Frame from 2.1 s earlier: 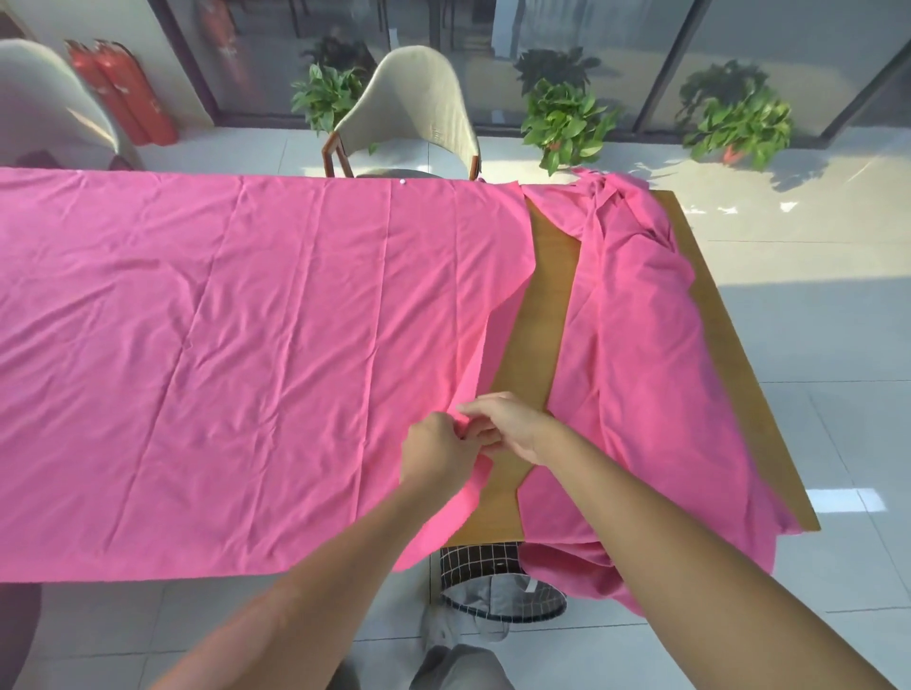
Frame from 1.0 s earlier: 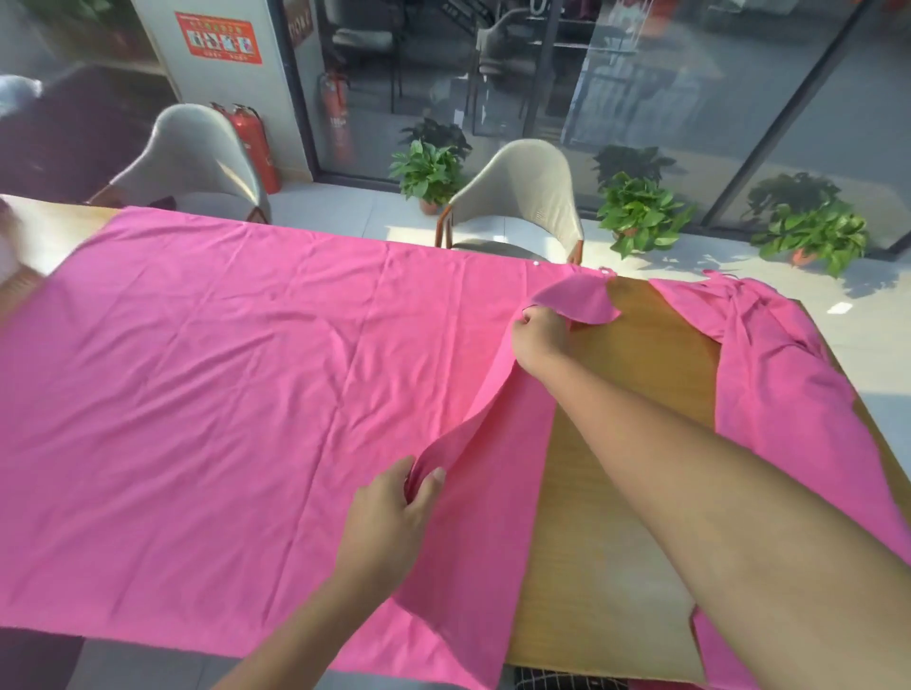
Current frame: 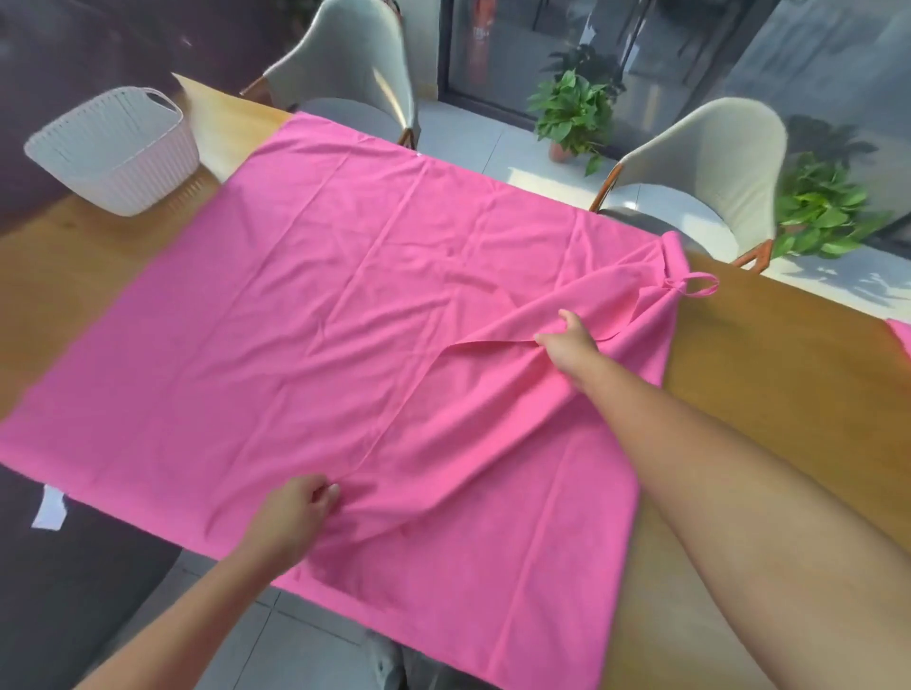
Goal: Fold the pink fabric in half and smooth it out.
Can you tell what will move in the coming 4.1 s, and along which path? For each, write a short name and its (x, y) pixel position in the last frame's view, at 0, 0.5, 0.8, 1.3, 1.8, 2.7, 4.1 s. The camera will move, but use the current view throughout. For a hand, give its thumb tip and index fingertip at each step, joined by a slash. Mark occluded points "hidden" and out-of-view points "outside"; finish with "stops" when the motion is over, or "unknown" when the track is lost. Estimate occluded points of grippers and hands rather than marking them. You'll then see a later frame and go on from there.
pink fabric sheet: (370, 384) (381, 361) (368, 364) (278, 392) (217, 389) (198, 338) (346, 300)
left hand: (331, 489)/(320, 515) (309, 457)/(303, 474) (260, 452)/(255, 471) (34, 455)/(39, 477) outside outside (275, 191)/(286, 177)
right hand: (539, 336)/(563, 311) (600, 287)/(606, 270) (547, 198)/(563, 155) (403, 145)/(417, 86) (326, 148)/(336, 87) (243, 109)/(242, 47) (531, 287)/(545, 297)

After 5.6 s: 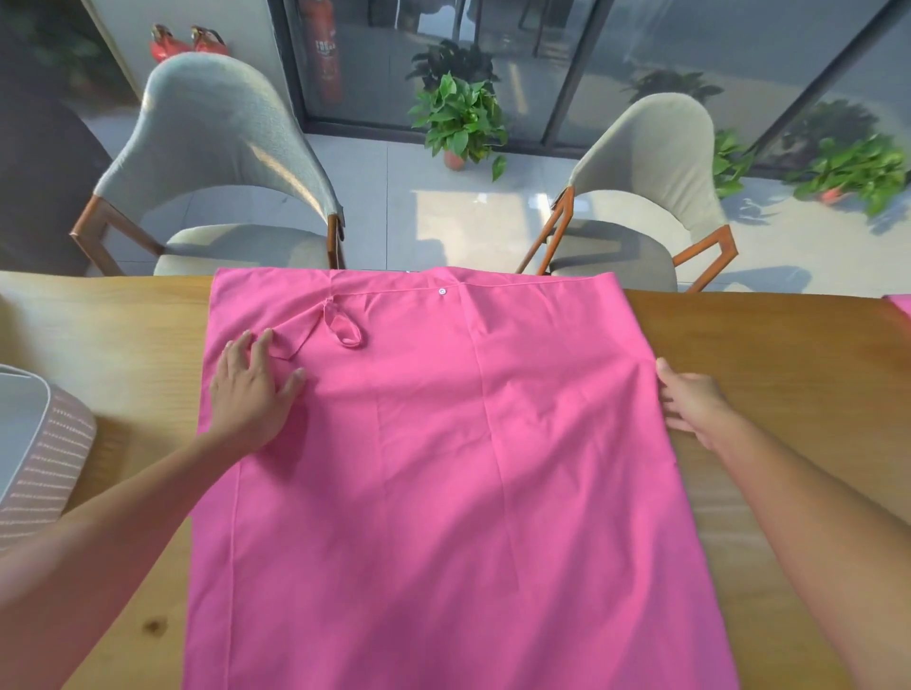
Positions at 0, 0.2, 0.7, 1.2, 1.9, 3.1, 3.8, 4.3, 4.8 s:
pink fabric sheet: (448, 491) (448, 514) (453, 518) (445, 523) (442, 564) outside outside outside outside
left hand: (297, 371)/(263, 335) (266, 376)/(231, 355) (254, 355)/(237, 355) (243, 340)/(233, 336) (230, 469)/(209, 514) outside outside outside outside
right hand: (653, 366)/(649, 383) (673, 495)/(671, 504) (679, 554)/(701, 556) (674, 558)/(700, 560) (693, 641)/(724, 680) outside outside outside outside

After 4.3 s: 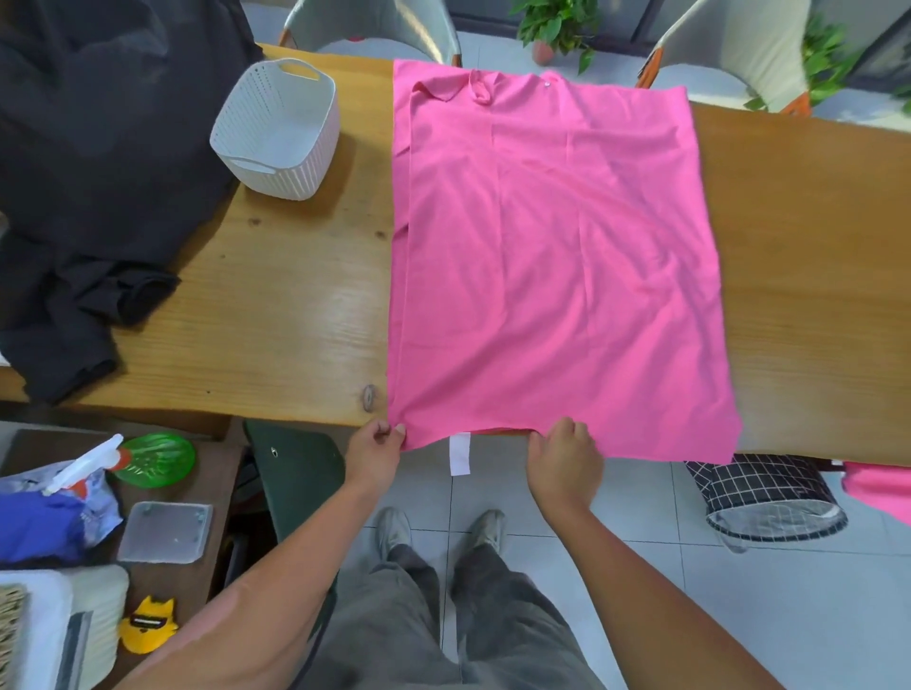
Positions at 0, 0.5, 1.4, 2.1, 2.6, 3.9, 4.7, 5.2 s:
pink fabric sheet: (555, 256) (562, 261) (568, 262) (570, 264) (579, 264) (584, 269) (578, 284) (574, 273)
left hand: (400, 426)/(397, 446) (398, 409)/(400, 427) (397, 398)/(396, 415) (400, 396)/(401, 399) (388, 398)/(385, 408) (355, 378)/(357, 395) (367, 424)/(362, 431) (357, 393)/(345, 400)
right hand: (539, 433)/(552, 444) (524, 462)/(547, 439) (662, 446)/(671, 424) (772, 418)/(782, 406) (815, 436)/(805, 423) (821, 445)/(820, 407) (736, 505)/(725, 490) (672, 408)/(665, 411)

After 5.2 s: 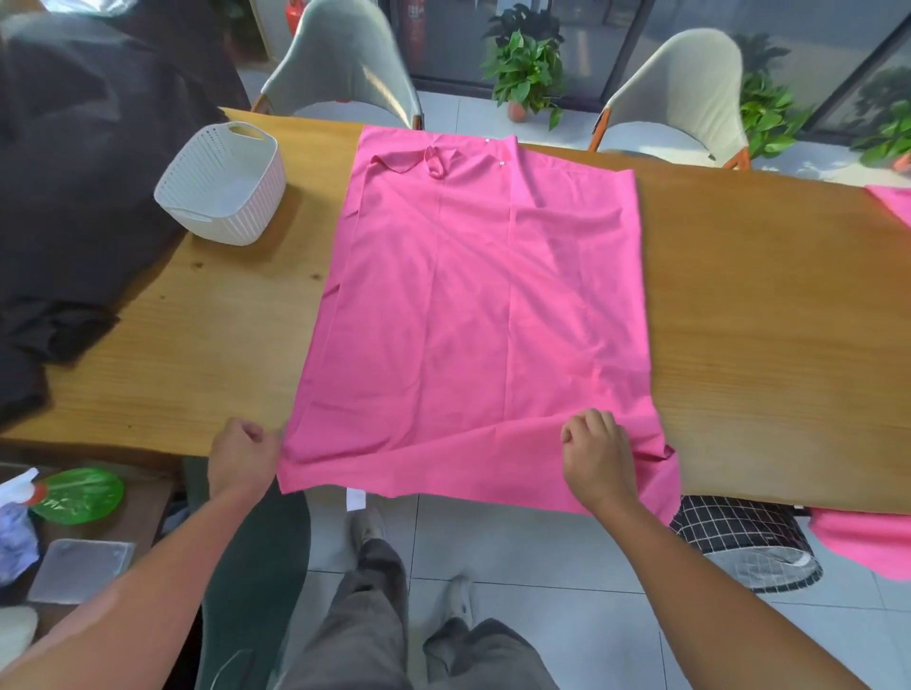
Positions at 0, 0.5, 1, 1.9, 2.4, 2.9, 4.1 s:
pink fabric sheet: (484, 313) (471, 293) (475, 287) (466, 283) (461, 285) (468, 300) (460, 255)
left hand: (273, 429)/(261, 436) (310, 337)/(307, 334) (336, 326)/(328, 327) (319, 303)/(312, 305) (313, 286)/(307, 292) (411, 356)/(410, 324) (403, 320)/(392, 283)
right hand: (577, 445)/(573, 448) (467, 334)/(473, 328) (435, 300)/(443, 302) (428, 298)/(437, 287) (426, 265)/(434, 264) (461, 272)/(468, 263) (389, 188)/(391, 173)

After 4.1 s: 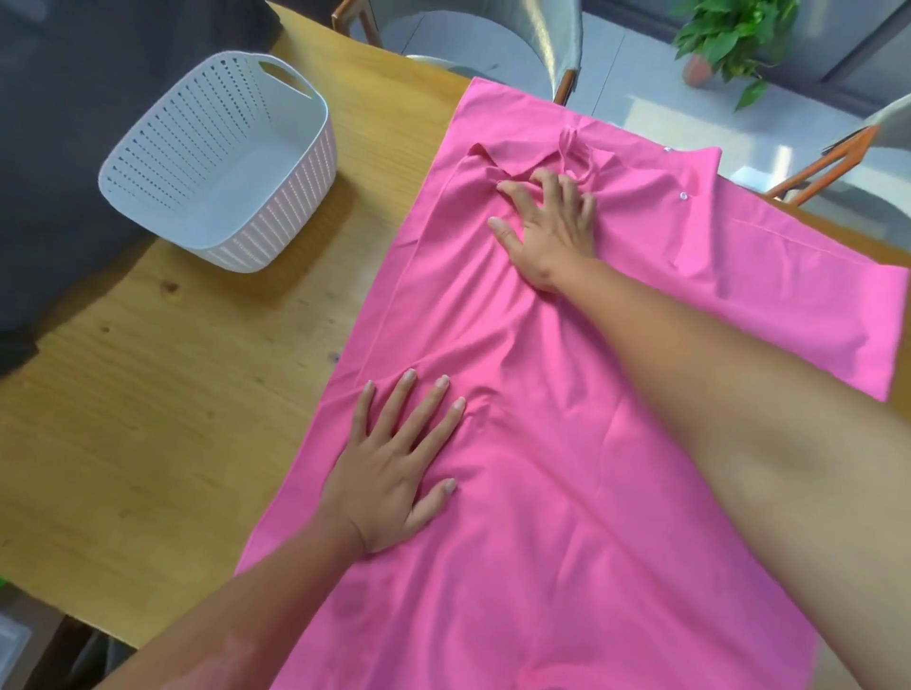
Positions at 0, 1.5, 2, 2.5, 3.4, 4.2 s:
pink fabric sheet: (584, 413) (563, 403) (556, 397) (538, 399) (568, 413) (561, 375)
left hand: (451, 475)/(454, 402) (452, 472)/(447, 397) (452, 472)/(445, 395) (451, 471)/(445, 395) (474, 338)/(472, 317) (519, 121)/(515, 87)
right hand: (497, 218)/(508, 188) (489, 121)/(495, 79) (500, 92)/(502, 92) (452, 109)/(455, 97) (670, 218)/(690, 199) (819, 230)/(819, 232)

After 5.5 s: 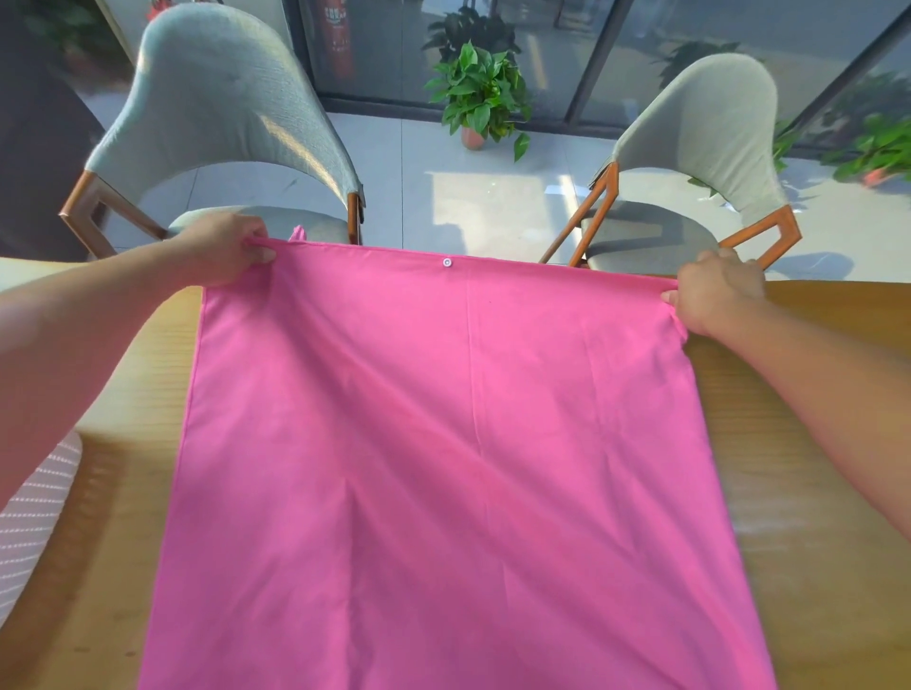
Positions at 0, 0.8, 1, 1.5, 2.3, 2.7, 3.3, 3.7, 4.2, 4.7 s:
pink fabric sheet: (448, 491) (464, 551) (484, 633) hidden hidden hidden hidden hidden hidden hidden
left hand: (271, 253)/(260, 251) (206, 236)/(176, 222) (103, 220)/(68, 190) unknown
right hand: (666, 285)/(693, 275) (800, 274)/(841, 284) outside unknown

